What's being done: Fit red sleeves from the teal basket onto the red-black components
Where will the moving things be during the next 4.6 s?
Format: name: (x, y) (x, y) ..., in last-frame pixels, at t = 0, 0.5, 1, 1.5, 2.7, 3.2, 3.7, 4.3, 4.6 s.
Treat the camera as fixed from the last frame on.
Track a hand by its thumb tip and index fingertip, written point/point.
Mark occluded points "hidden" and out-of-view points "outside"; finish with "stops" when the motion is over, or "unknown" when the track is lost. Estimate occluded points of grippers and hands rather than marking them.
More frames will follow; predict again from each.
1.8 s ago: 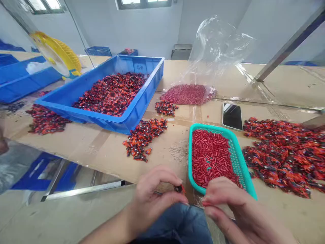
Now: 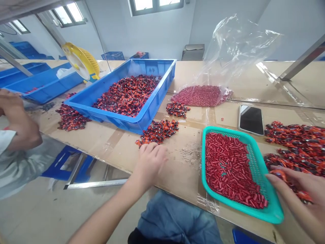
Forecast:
red-black component: hidden (179, 162) (191, 183) (208, 206) hidden hidden hidden hidden hidden
red-black component: hidden hidden hidden hidden hidden hidden (171, 161) (191, 187) (186, 190)
left hand: (168, 155)/(170, 155) (187, 167)/(184, 160) (193, 185)/(201, 178) (202, 201)/(211, 199) outside (164, 167)/(174, 159) (170, 167)/(171, 165) (196, 190)/(186, 182) (194, 179)/(187, 181)

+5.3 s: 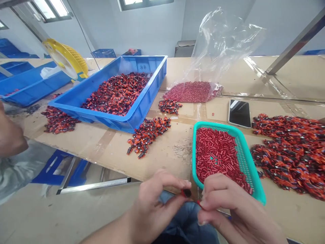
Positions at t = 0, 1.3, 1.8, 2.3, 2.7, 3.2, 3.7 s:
red-black component: hidden hidden (142, 161) (166, 184) (182, 192) (186, 192) (204, 205)
left hand: (188, 195)/(187, 189) (149, 159)/(146, 156) (144, 162)/(148, 154) (175, 190)/(158, 181) (199, 204)/(169, 195) (199, 197)/(177, 197) (199, 196)/(198, 215)

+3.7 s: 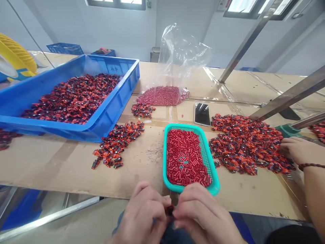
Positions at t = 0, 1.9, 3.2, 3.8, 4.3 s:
red-black component: hidden hidden (138, 194) (142, 210) hidden
small red sleeve: hidden hidden (163, 218) (163, 209) (160, 218)
left hand: (165, 202)/(163, 223) (114, 169)/(121, 167) (146, 201)/(130, 196) (154, 221)/(138, 198) (148, 220)/(157, 215)
right hand: (180, 212)/(179, 212) (219, 160)/(229, 149) (161, 215)/(164, 216) (165, 209)/(162, 207) (157, 221)/(162, 224)

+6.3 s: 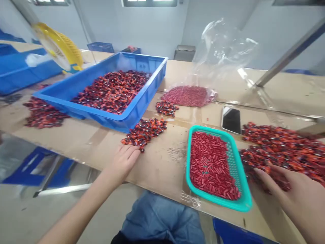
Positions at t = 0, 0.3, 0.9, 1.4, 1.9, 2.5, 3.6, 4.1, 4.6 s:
red-black component: hidden (148, 160) (166, 168) (163, 169) (172, 182) (182, 201) hidden hidden hidden
small red sleeve: hidden hidden hidden hidden (208, 168) (189, 201) hidden hidden hidden
left hand: (135, 153)/(142, 154) (144, 160)/(145, 163) (165, 171)/(165, 171) (162, 170)/(161, 173) (170, 185)/(161, 186) (180, 201)/(181, 210) unknown
right hand: (257, 169)/(264, 170) (226, 172)/(223, 164) (204, 166)/(202, 162) (204, 167)/(201, 167) (211, 171)/(211, 171) (194, 205)/(194, 212) unknown

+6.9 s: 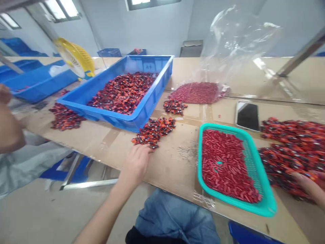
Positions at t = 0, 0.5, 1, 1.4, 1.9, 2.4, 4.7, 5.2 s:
red-black component: hidden hidden hidden (159, 156) (167, 171) (178, 187) (218, 238) hidden

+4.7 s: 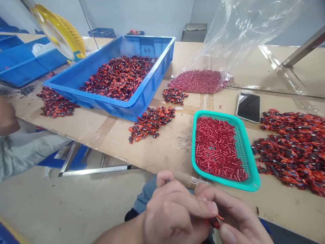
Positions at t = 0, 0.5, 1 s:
left hand: (208, 203)/(196, 232) (195, 185)/(188, 190) (156, 136)/(161, 138)

